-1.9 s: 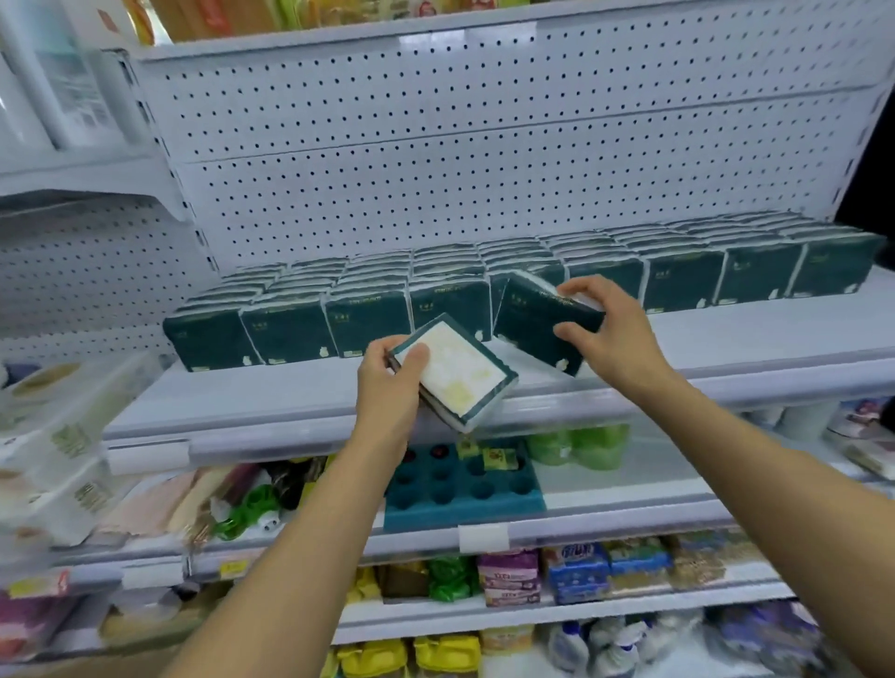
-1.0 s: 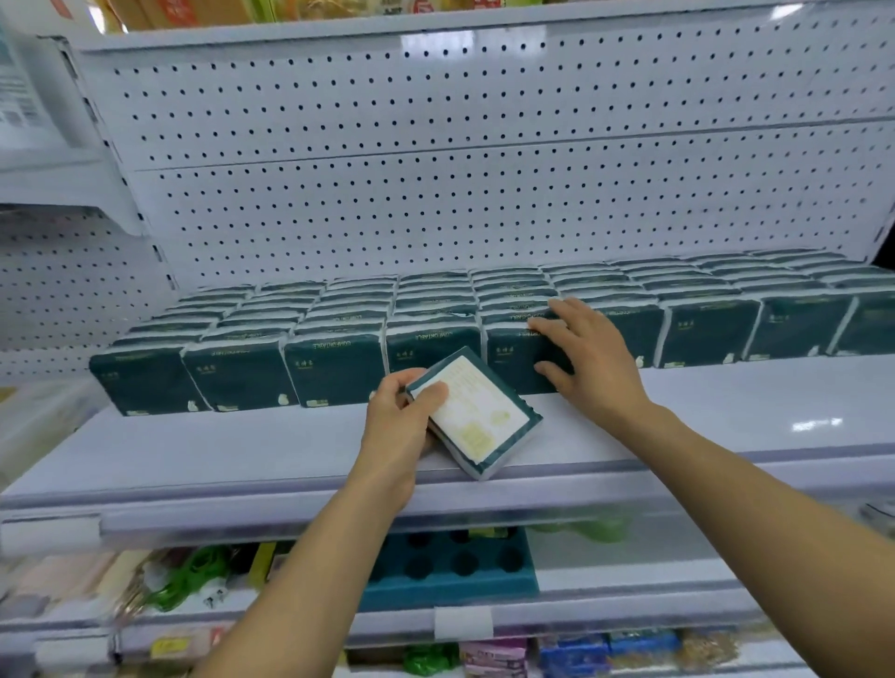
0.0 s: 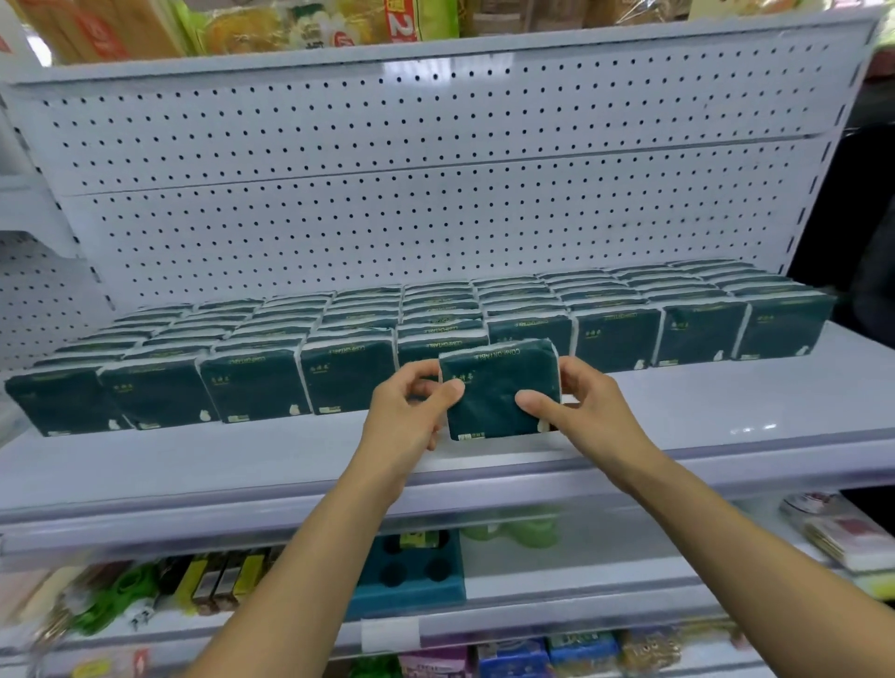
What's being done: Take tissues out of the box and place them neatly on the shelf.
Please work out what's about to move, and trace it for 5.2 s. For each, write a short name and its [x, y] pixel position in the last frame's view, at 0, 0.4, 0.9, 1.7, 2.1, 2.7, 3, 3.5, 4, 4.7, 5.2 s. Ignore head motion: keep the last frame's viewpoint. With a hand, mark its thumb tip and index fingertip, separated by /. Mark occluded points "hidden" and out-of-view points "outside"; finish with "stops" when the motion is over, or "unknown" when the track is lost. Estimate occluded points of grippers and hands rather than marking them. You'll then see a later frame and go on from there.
dark green tissue pack: [499, 390] [554, 379] [533, 358] stops
left hand: [460, 380]/[449, 367] [451, 380]/[436, 313] [442, 379]/[442, 316] [377, 505]/[335, 435] outside outside outside outside outside outside outside
right hand: [523, 391]/[530, 368] [575, 374]/[582, 338] [554, 353]/[566, 319] [436, 462]/[434, 402] outside/[92, 640] outside outside outside outside outside outside

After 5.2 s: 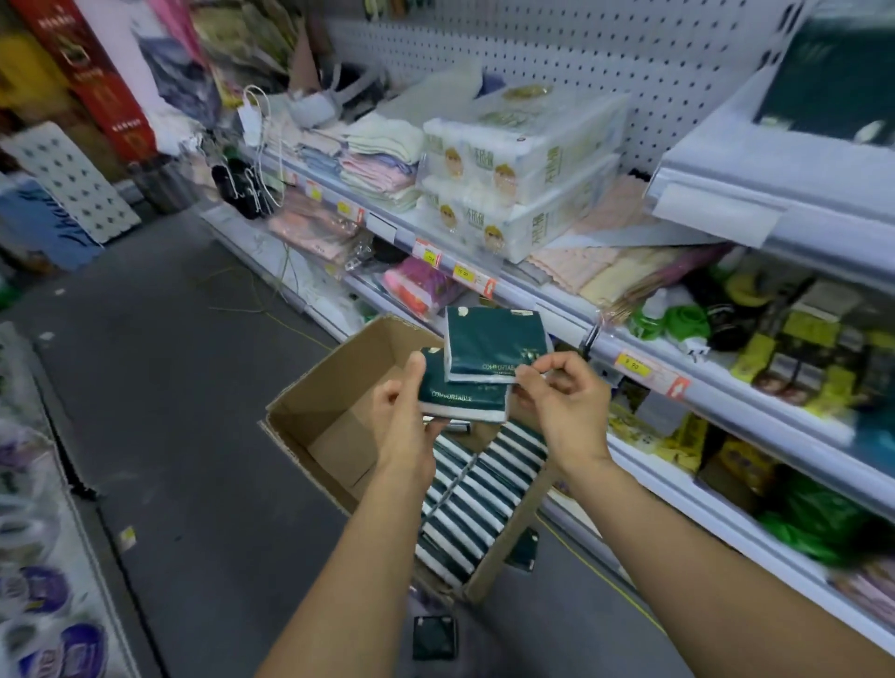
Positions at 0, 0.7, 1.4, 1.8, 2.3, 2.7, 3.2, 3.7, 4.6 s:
dark green tissue pack: [495, 344] outside hidden hidden hidden hidden hidden hidden hidden
dark green tissue pack: [461, 393] outside hidden hidden hidden hidden hidden hidden hidden
left hand: [422, 360]/[420, 382] outside unknown
right hand: [520, 370]/[533, 376] outside unknown

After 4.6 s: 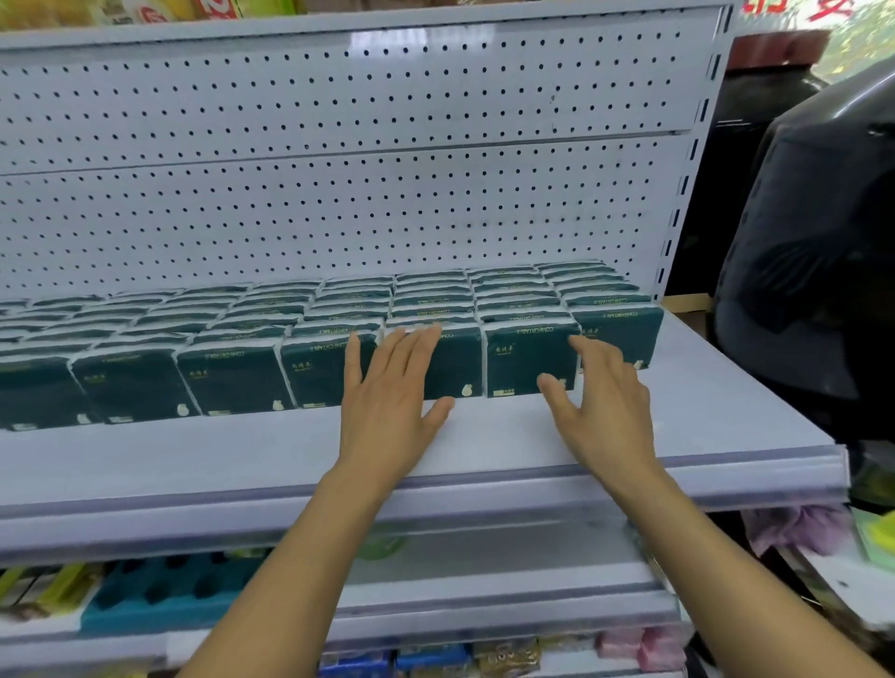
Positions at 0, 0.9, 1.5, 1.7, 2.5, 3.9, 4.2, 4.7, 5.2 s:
dark green tissue pack: outside outside outside outside outside outside outside [187, 603] [582, 440]
dark green tissue pack: hidden hidden hidden hidden outside outside outside [106, 627] [463, 489]
left hand: [447, 395]/[429, 327] outside outside outside outside outside outside [117, 612]/[136, 593] [469, 495]/[459, 463]
right hand: [547, 377]/[573, 341] outside outside outside outside outside outside [268, 569]/[276, 557] [595, 419]/[616, 406]

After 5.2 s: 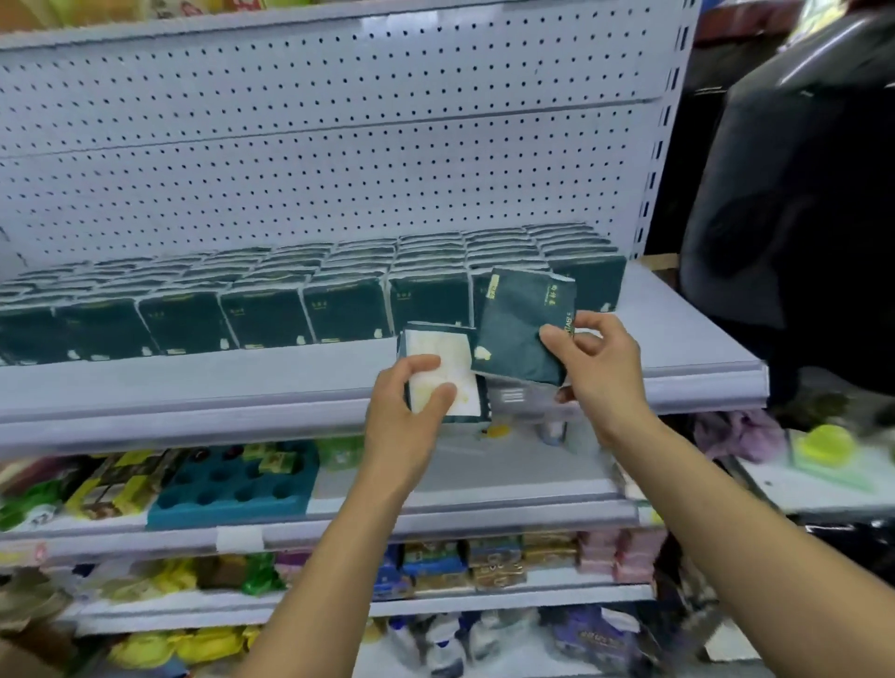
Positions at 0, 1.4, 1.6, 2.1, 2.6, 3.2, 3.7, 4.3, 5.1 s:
dark green tissue pack: [524, 326] [598, 266] [598, 266] [598, 266] [598, 266] [598, 266] [598, 266] [598, 266] hidden
dark green tissue pack: [443, 373] [534, 324] [550, 311] [556, 300] [603, 304] [607, 300] [604, 300] [604, 300] hidden
left hand: [450, 384]/[443, 361] [509, 313]/[519, 303] [500, 286]/[531, 307] [543, 288]/[537, 304] [601, 325]/[598, 280] [582, 310]/[575, 251] [574, 308]/[563, 256] [400, 471]/[371, 410] outside
right hand: [546, 325]/[566, 319] [593, 325]/[570, 263] [567, 328]/[568, 296] [582, 312]/[586, 301] [593, 329]/[600, 275] [619, 304]/[625, 267] [633, 304]/[668, 268] [445, 450]/[445, 390] outside

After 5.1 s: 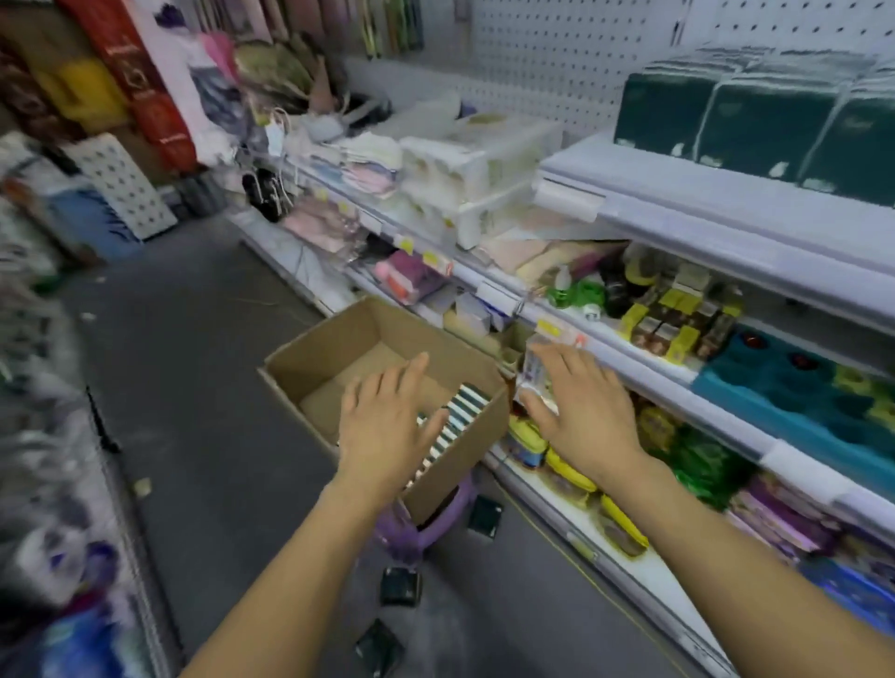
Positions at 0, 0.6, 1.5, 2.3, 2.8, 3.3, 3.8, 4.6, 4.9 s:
dark green tissue pack: hidden [387, 382] [405, 411] [423, 361] [432, 350] [545, 303] [716, 221] [684, 140] [647, 125]
dark green tissue pack: hidden hidden [395, 430] [401, 394] [405, 400] [498, 370] [601, 242] [572, 141] [560, 132]
left hand: [445, 411]/[416, 365] [371, 384]/[353, 367] [386, 418]/[387, 401] [390, 390]/[382, 386] [382, 369]/[401, 370] [505, 317]/[503, 334] [623, 241]/[604, 184] [557, 112]/[539, 94] [544, 102]/[535, 89]
right hand: [523, 390]/[532, 349] [412, 371]/[410, 360] [413, 417]/[418, 412] [433, 368]/[437, 357] [464, 381]/[446, 350] [551, 315]/[574, 297] [735, 215]/[731, 219] [704, 136]/[719, 97] [660, 134]/[678, 94]

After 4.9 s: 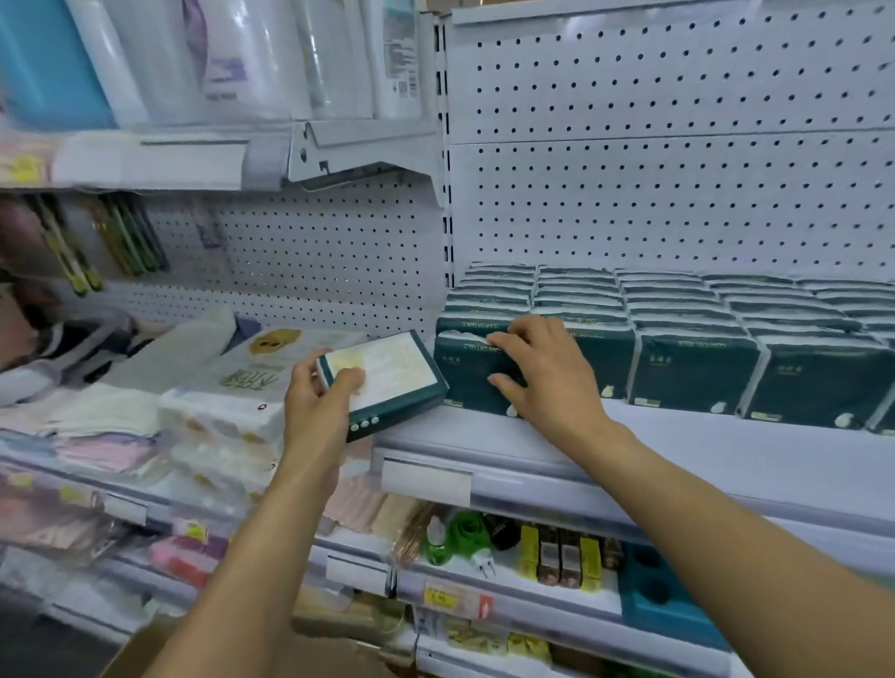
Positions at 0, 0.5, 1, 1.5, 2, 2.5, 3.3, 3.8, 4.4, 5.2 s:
dark green tissue pack: [382, 383] [400, 377] [437, 353] [501, 382] [602, 384] [576, 376] [577, 373] [577, 373] hidden hidden
left hand: [357, 371]/[337, 352] [358, 359]/[361, 347] [336, 318]/[402, 337] [483, 378]/[479, 349] [492, 370]/[422, 314] [476, 366]/[436, 316] [479, 477]/[421, 396] outside outside outside
right hand: [496, 379]/[497, 341] [485, 390]/[468, 317] [459, 371]/[467, 346] [528, 382]/[546, 327] [631, 386]/[650, 378] [602, 379]/[635, 370] [568, 478]/[581, 407] outside/[397, 645] outside outside

